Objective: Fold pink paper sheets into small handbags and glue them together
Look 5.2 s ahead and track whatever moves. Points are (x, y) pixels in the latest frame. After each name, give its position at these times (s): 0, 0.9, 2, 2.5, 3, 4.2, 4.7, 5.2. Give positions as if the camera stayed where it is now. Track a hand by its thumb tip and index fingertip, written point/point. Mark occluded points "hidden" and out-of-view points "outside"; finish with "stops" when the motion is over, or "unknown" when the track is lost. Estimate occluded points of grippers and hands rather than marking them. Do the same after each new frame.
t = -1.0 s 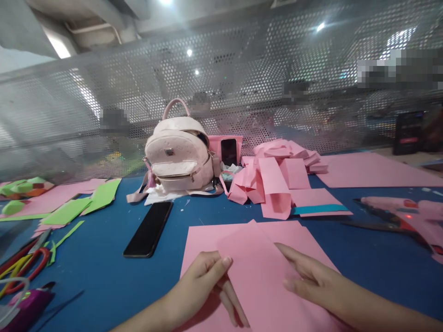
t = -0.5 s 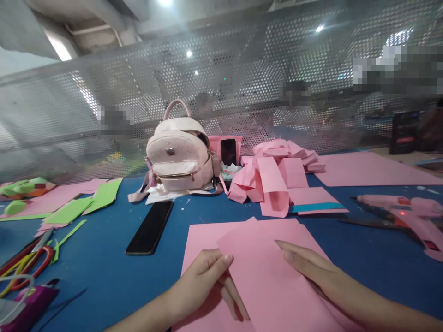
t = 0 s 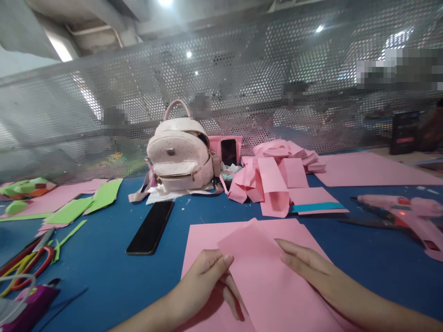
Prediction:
folded pink paper sheet: (271, 279) (274, 280) (273, 278) (275, 281) (279, 292) (282, 294) (280, 295) (279, 297)
left hand: (236, 252)/(246, 290) (236, 251)/(239, 279) (238, 254)/(237, 311) (239, 254)/(248, 299) (238, 253)/(248, 279) (241, 258)/(241, 297) (243, 263)/(244, 309) (249, 268)/(237, 311)
right hand: (278, 250)/(265, 236) (274, 253)/(291, 275) unknown

